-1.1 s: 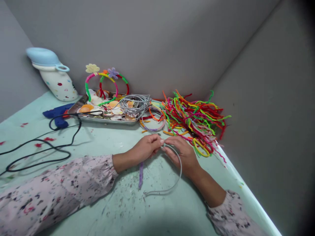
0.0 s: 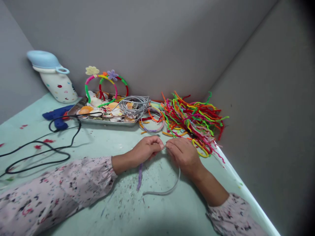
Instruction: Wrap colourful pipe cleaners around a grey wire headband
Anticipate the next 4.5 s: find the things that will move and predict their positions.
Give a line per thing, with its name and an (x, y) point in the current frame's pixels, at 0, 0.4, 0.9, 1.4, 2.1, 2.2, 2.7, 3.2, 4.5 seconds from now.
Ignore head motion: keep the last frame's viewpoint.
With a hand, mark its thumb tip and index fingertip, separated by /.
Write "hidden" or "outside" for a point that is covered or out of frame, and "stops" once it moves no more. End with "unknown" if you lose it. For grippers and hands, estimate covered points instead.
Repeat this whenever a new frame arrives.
grey wire headband with purple-wrapped end: (176, 155) (176, 150) (175, 153) (174, 155) (174, 158) (174, 159) (174, 160) (174, 160) (174, 163)
mint green pipe cleaner: (165, 147) (169, 141) (173, 139) (176, 138) (180, 139) (180, 140) (181, 139) (183, 141) (181, 156)
left hand: (165, 146)/(162, 149) (162, 140)/(158, 142) (163, 143)/(160, 144) (164, 143)/(161, 145) (164, 143)/(160, 145) (163, 143)/(160, 145) (163, 143)/(160, 145) (163, 144)/(161, 149) (163, 145)/(162, 150)
right hand: (169, 149)/(164, 147) (176, 136)/(173, 142) (167, 143)/(164, 149) (166, 146)/(167, 149) (166, 146)/(165, 149) (166, 146)/(165, 149) (166, 147)/(165, 149) (166, 148)/(165, 148) (167, 151)/(164, 148)

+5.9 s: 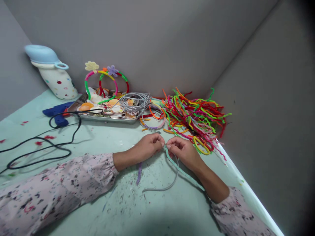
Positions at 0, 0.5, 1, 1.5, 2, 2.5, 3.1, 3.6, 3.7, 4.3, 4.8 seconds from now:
grey wire headband with purple-wrapped end: (177, 159) (176, 160) (174, 162) (171, 165) (177, 151) (179, 151) (179, 153) (179, 155) (179, 155) (178, 151) (177, 156)
mint green pipe cleaner: (181, 172) (180, 171) (179, 174) (177, 177) (181, 168) (180, 167) (179, 165) (178, 166) (168, 147) (170, 141) (167, 141)
right hand: (167, 146)/(167, 147) (167, 148)/(166, 148) (168, 150)/(166, 150) (168, 150)/(167, 151) (170, 143)/(167, 141) (166, 146)/(165, 142) (168, 147)/(165, 146) (171, 148)/(164, 146) (171, 148)/(164, 146) (175, 139)/(173, 140) (168, 142)/(166, 145)

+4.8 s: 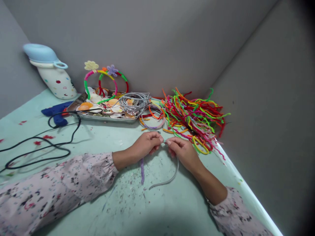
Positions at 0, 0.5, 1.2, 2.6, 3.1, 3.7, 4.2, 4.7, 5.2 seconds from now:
grey wire headband with purple-wrapped end: (177, 155) (177, 155) (178, 158) (178, 159) (177, 160) (176, 161) (176, 163) (176, 158) (175, 158)
mint green pipe cleaner: (166, 141) (167, 139) (178, 135) (185, 138) (186, 141) (188, 145) (188, 154) (188, 154) (177, 169)
left hand: (164, 140)/(162, 143) (165, 140)/(163, 144) (164, 141)/(164, 144) (164, 144)/(165, 146) (164, 144)/(165, 146) (164, 145)/(165, 148) (163, 145)/(164, 148) (163, 146)/(164, 146) (163, 147)/(162, 146)
right hand: (168, 141)/(166, 145) (168, 141)/(165, 141) (167, 141)/(166, 142) (167, 142)/(168, 147) (168, 146)/(166, 143) (170, 149)/(165, 147) (169, 150)/(165, 148) (167, 143)/(167, 145) (166, 147)/(166, 148)

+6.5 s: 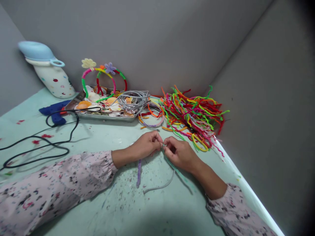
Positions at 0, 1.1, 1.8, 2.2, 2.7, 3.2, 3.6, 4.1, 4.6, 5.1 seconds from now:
grey wire headband with purple-wrapped end: (173, 160) (173, 148) (175, 145) (173, 150) (173, 156) (172, 160) (173, 158) (173, 157) (176, 147) (174, 144)
mint green pipe cleaner: (176, 170) (173, 167) (175, 166) (176, 169) (179, 172) (179, 172) (180, 172) (183, 168) (180, 167) (173, 164)
left hand: (162, 146)/(161, 144) (166, 142)/(162, 141) (164, 136)/(160, 139) (165, 140)/(161, 141) (169, 148)/(171, 147) (167, 145)/(167, 149) (162, 139)/(163, 144) (159, 138)/(165, 137) (162, 139)/(163, 141) (163, 137)/(164, 135)
right hand: (166, 148)/(164, 146) (169, 139)/(164, 138) (164, 143)/(162, 141) (170, 135)/(170, 133) (163, 146)/(164, 146) (164, 146)/(165, 147) (161, 142)/(164, 146) (160, 146)/(161, 145) (170, 135)/(167, 139) (167, 141)/(164, 138)

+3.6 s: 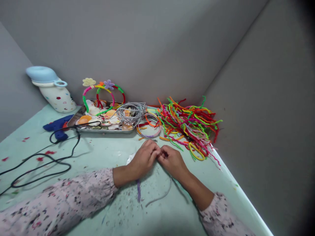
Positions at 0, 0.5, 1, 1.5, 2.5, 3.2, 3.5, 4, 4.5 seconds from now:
grey wire headband with purple-wrapped end: (170, 170) (170, 169) (173, 159) (170, 157) (171, 157) (170, 158) (170, 151) (172, 160) (172, 162)
mint green pipe cleaner: (176, 184) (179, 181) (176, 180) (169, 177) (160, 153) (161, 156) (164, 149) (161, 150) (163, 148)
left hand: (159, 152)/(160, 156) (156, 150)/(161, 149) (159, 152)/(160, 153) (159, 150)/(161, 148) (159, 152)/(158, 155) (160, 154)/(158, 156) (157, 147)/(155, 149) (156, 146)/(155, 149) (158, 146)/(157, 152)
right hand: (159, 154)/(161, 158) (158, 158)/(158, 156) (166, 148)/(164, 151) (164, 154)/(161, 150) (164, 154)/(159, 151) (165, 155)/(159, 153) (172, 149)/(169, 145) (166, 151)/(160, 151) (166, 151)/(160, 149)

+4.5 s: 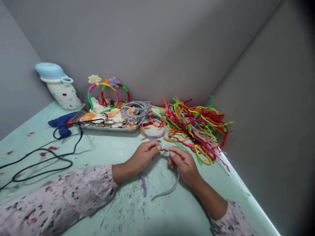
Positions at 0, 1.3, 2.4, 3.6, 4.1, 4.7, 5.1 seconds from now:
grey wire headband with purple-wrapped end: (176, 164) (176, 166) (176, 167) (174, 172) stops
mint green pipe cleaner: (166, 149) (180, 140) (180, 142) (178, 180) (180, 180) (168, 188) (167, 188)
left hand: (162, 147)/(160, 153) (160, 151)/(161, 153) (161, 154)/(162, 155) (160, 154)/(163, 156) (161, 155)/(164, 158) stops
right hand: (170, 153)/(164, 150) (169, 153)/(163, 147) (168, 156)/(166, 153) (170, 159)/(163, 157) (166, 157)/(165, 158) (164, 157)/(166, 157) (165, 160)/(166, 158)

